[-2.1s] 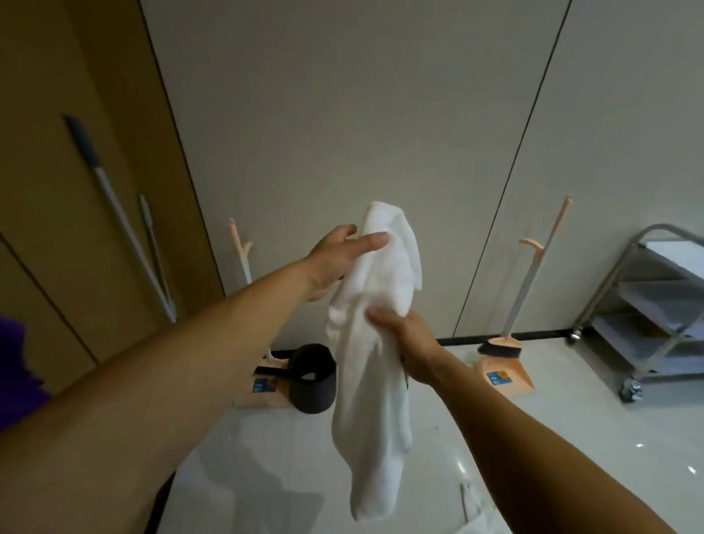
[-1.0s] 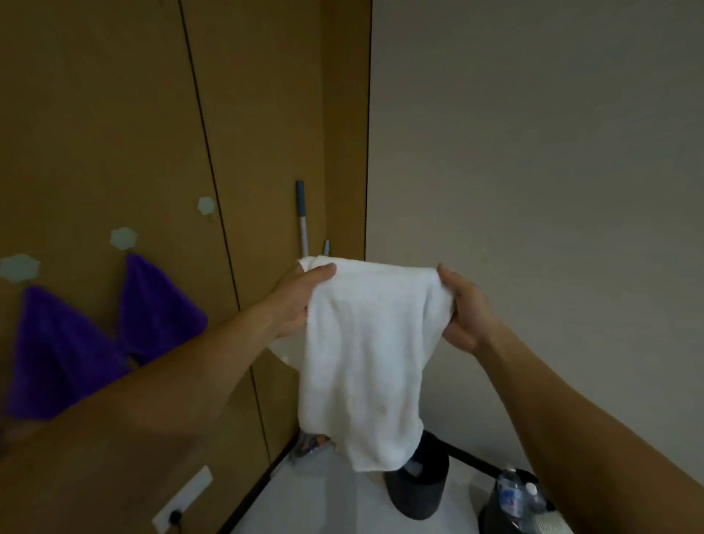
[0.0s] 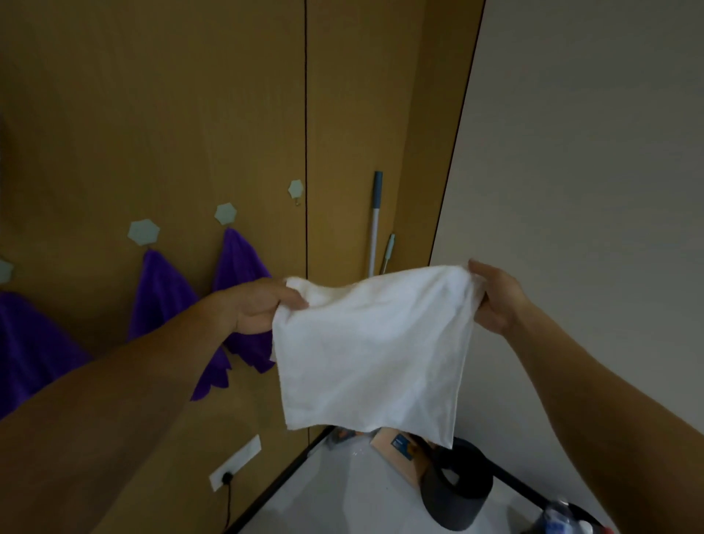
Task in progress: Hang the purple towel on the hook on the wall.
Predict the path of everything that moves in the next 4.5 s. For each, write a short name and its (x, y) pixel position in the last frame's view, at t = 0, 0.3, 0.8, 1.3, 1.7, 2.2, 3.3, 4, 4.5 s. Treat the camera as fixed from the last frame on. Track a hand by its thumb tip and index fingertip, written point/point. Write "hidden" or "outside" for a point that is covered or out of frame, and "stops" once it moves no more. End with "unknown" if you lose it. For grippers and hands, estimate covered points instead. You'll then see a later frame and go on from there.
white towel: (374, 352) (371, 394) (376, 377) (378, 374) (379, 358) (324, 298) (188, 191) (91, 48) (104, 72)
left hand: (310, 309)/(317, 303) (290, 310)/(285, 313) (303, 318)/(306, 318) (309, 316)/(313, 321) (314, 305)/(303, 300) (231, 210)/(214, 222) (110, 27)/(89, 46) outside outside
right hand: (466, 266)/(454, 272) (452, 295)/(453, 305) (460, 308)/(458, 316) (464, 296)/(465, 308) (444, 273)/(444, 264) (397, 202)/(410, 207) (195, 38)/(210, 59) outside outside

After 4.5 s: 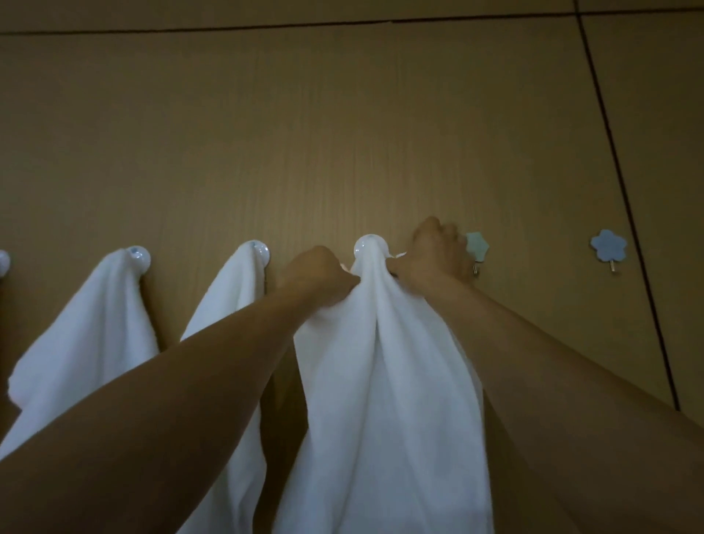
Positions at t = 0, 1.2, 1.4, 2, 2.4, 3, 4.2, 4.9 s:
white towel: (387, 402) (403, 408) (393, 419) (396, 425) (396, 425) hidden hidden hidden
left hand: (360, 265)/(336, 277) (386, 295)/(379, 295) (371, 296)/(385, 310) outside outside unknown
right hand: (389, 258)/(417, 241) (370, 276)/(374, 295) (365, 283)/(372, 300) outside outside unknown

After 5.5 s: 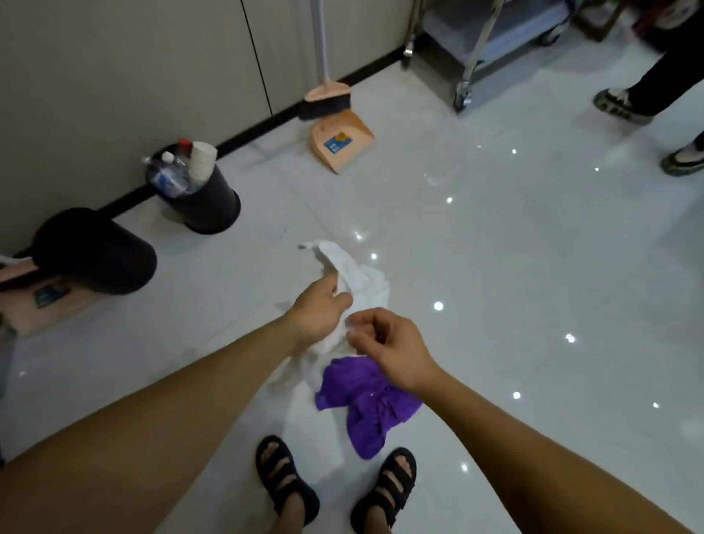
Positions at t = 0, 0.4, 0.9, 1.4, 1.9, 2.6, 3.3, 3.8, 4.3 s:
white towel: (336, 314) (295, 250) (142, 195) hidden hidden hidden outside hidden hidden
left hand: (347, 298)/(354, 291) (280, 165)/(359, 51) unknown
right hand: (352, 331)/(350, 322) (283, 269)/(280, 165) unknown

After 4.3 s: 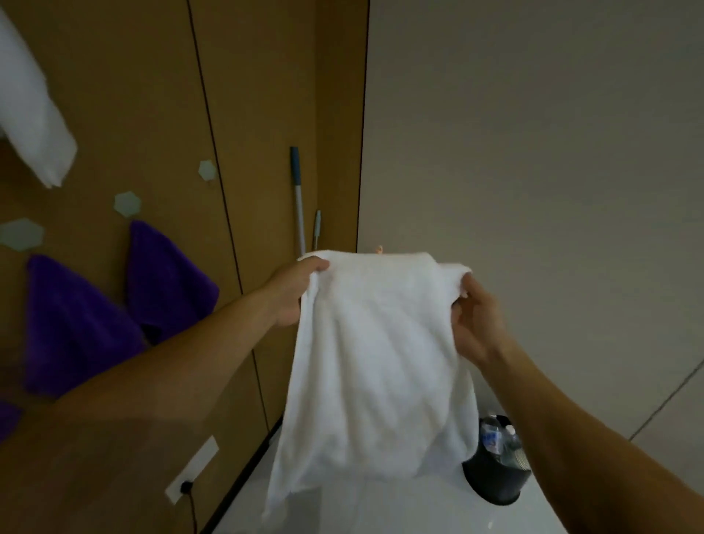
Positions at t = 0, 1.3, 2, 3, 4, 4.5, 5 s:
white towel: (380, 369) (379, 310) (346, 327) (315, 334) (316, 280) (240, 223) (160, 115)
left hand: (331, 266)/(335, 271) (328, 268)/(326, 272) (235, 232)/(232, 239) (201, 260)/(192, 263) (224, 198)/(225, 216) (154, 101)/(160, 105) outside
right hand: (456, 279)/(431, 278) (403, 230)/(388, 236) (409, 240)/(395, 246) (393, 245)/(393, 248) (356, 187)/(366, 193) (250, 133)/(254, 138) outside

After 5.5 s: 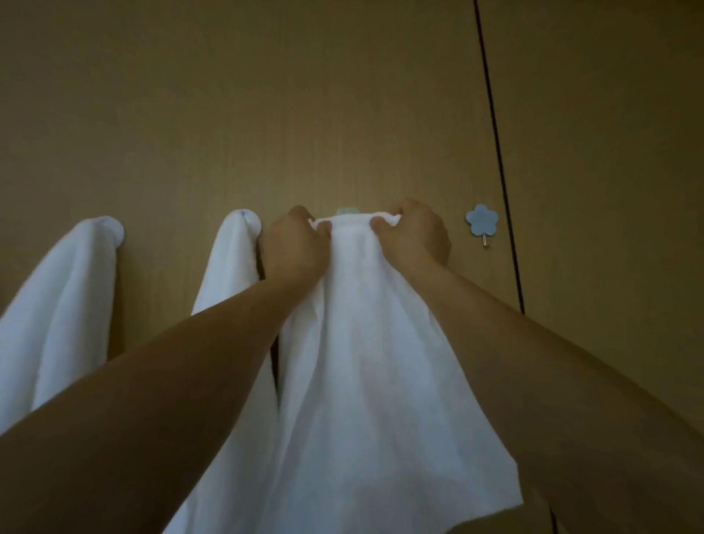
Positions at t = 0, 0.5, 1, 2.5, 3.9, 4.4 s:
white towel: (380, 385) (364, 393) (373, 404) stops
left hand: (321, 215)/(309, 219) (345, 269)/(318, 281) (347, 276)/(335, 301) outside unknown
right hand: (376, 215)/(387, 219) (366, 255)/(397, 243) (366, 275)/(366, 276) outside unknown

